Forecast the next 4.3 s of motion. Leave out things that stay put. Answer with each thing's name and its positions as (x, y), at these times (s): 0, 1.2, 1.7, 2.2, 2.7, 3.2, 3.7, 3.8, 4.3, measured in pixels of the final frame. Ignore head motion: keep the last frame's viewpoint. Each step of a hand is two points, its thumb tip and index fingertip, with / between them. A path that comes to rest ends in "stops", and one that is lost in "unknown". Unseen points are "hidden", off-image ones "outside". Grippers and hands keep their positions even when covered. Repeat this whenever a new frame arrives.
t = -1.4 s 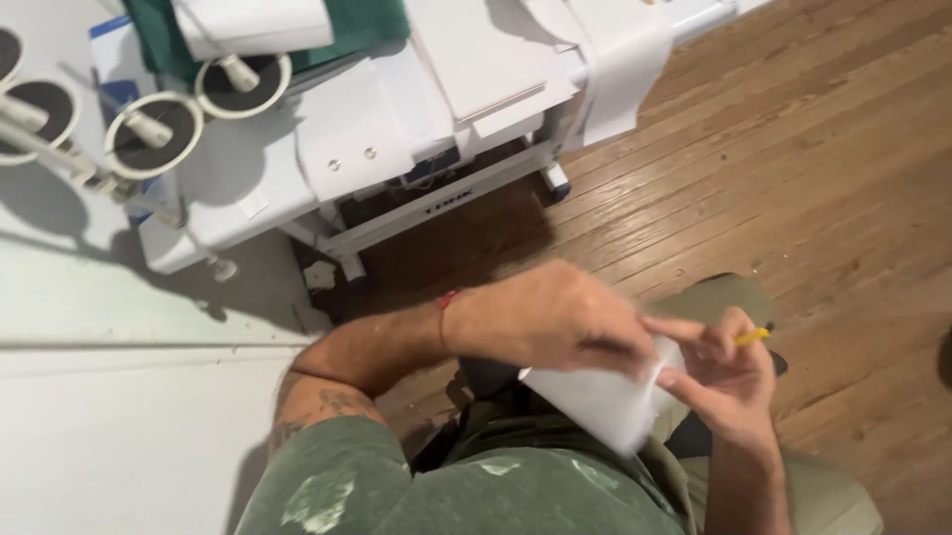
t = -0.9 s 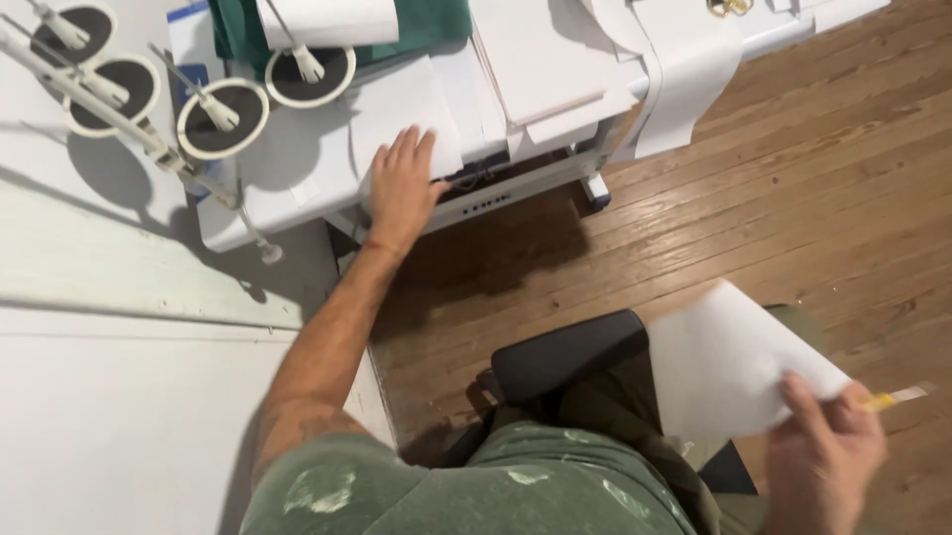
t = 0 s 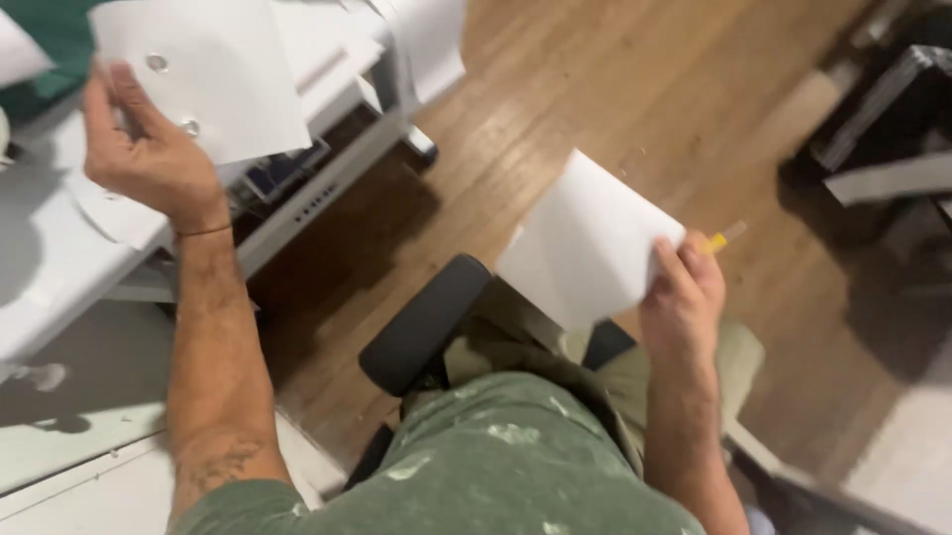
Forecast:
white fabric strip: (588, 242) (567, 249) (712, 305) (781, 492) (719, 519) outside outside outside outside
white fabric piece with two eyelets: (205, 77) (348, 136) (744, 379) outside outside outside outside outside outside
yellow-handled seam ripper: (721, 239) (681, 240) (830, 360) outside outside outside outside outside hidden
left hand: (122, 73)/(104, 59) (428, 209)/(432, 190) (721, 369)/(761, 243) (752, 487)/(751, 465) (726, 505)/(739, 478) (727, 533)/(724, 494) outside outside outside
right hand: (661, 241)/(686, 266) (631, 245)/(649, 250) (711, 340)/(764, 374) outside outside outside outside outside outside

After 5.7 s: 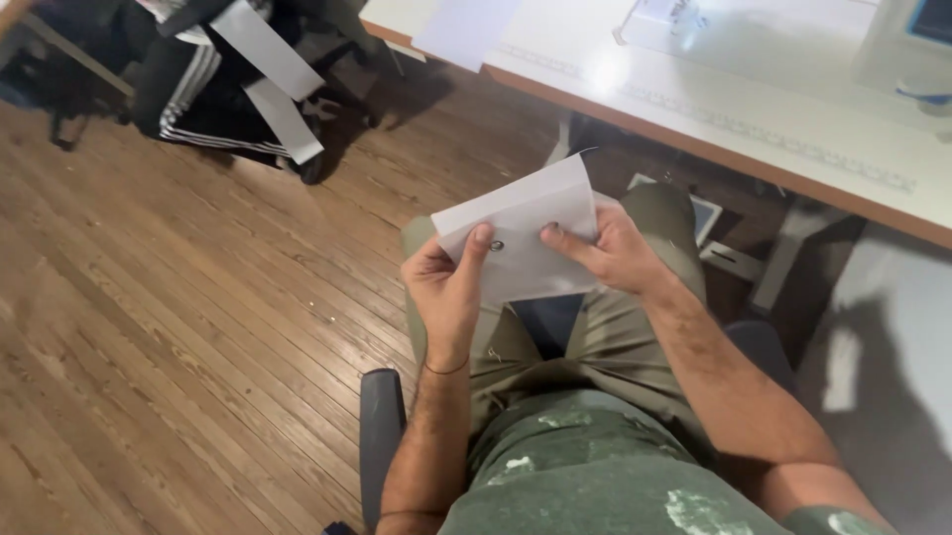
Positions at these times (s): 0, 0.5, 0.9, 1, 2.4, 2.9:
white fabric strip: (521, 245) (527, 265) (536, 256) (537, 258) (518, 260) (530, 51)
white fabric piece with two eyelets: (518, 230) (518, 243) (533, 242) (534, 243) (587, 248) (547, 85)
left hand: (491, 227)/(484, 229) (475, 238)/(465, 226) (479, 241)/(478, 225) (480, 244)/(480, 227) (524, 217)/(508, 223) (558, 24)/(551, 18)
right hand: (532, 234)/(534, 230) (548, 214)/(564, 252) (579, 204)/(586, 237) (577, 201)/(583, 234) (618, 211)/(612, 202) (588, 91)/(601, 89)

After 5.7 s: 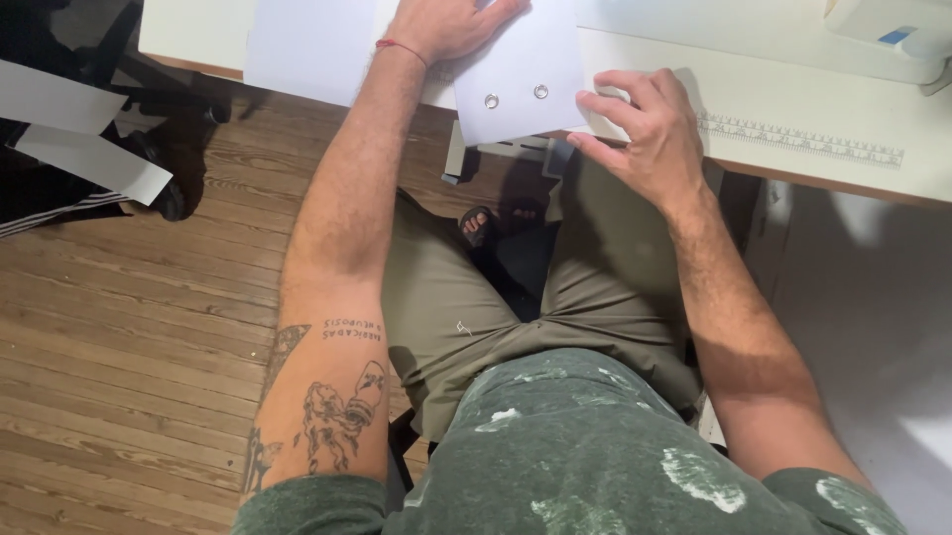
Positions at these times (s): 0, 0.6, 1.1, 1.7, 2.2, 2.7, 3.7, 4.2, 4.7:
white fabric strip: (513, 52) (513, 49) (512, 51) (523, 1) outside outside outside stops
white fabric piece with two eyelets: (515, 74) (514, 72) (512, 71) (517, 42) (518, 31) (525, 26) (533, 19) stops
right hand: (569, 136)/(584, 98) (566, 137)/(581, 95) (565, 136)/(582, 94) (545, 140)/(577, 76) (543, 118)/(582, 67) (544, 121)/(583, 65) (541, 126)/(587, 66) stops

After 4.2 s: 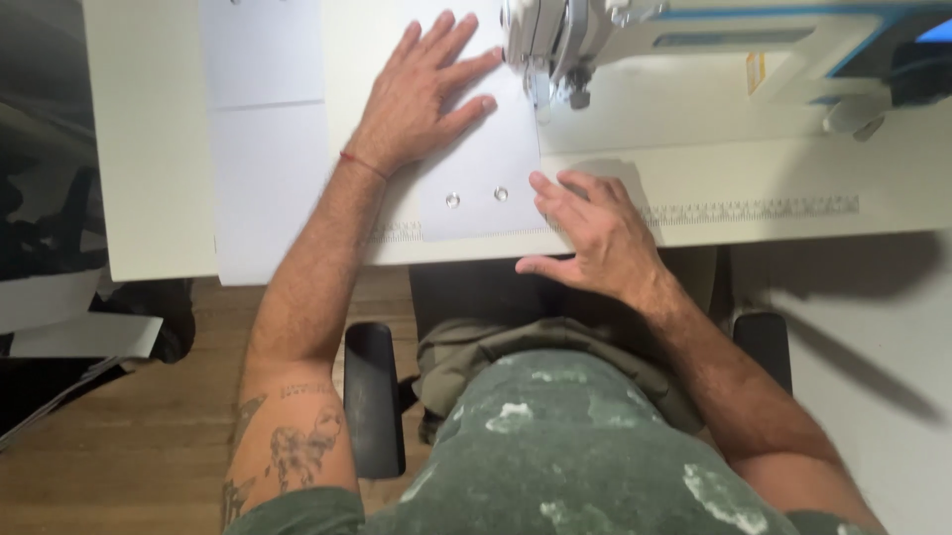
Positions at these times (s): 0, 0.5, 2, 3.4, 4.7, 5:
left hand: (493, 98)/(500, 51) (492, 97)/(500, 50) (496, 100)/(502, 42) (521, 134)/(509, 53) stops
right hand: (516, 267)/(543, 204) (515, 271)/(542, 201) (524, 268)/(537, 209) (733, 161)/(809, 116) (727, 169)/(780, 129) (734, 170)/(774, 140)

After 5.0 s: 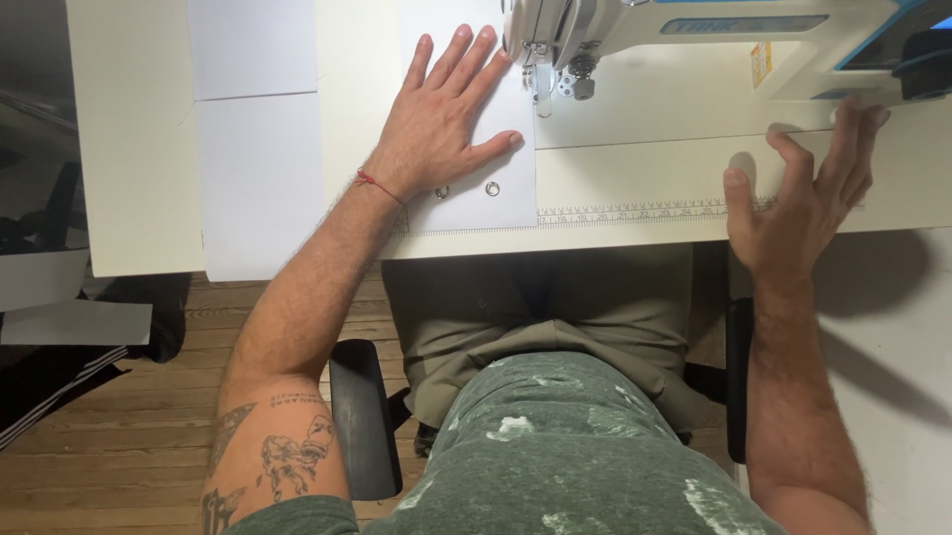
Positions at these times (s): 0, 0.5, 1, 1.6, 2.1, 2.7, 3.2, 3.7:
white fabric strip: (470, 113) (472, 115) (472, 110) (473, 104) (472, 98) (474, 91) (475, 86) (476, 83)
white fabric piece with two eyelets: (470, 166) (471, 163) (471, 157) (472, 148) (472, 140) (473, 129) (473, 119) (474, 111)
left hand: (520, 134)/(510, 48) (520, 128)/(510, 42) (521, 122)/(508, 37) (521, 112)/(506, 26) (523, 105)/(507, 18) (524, 90)/(507, 6) (521, 80)/outside (521, 70)/outside

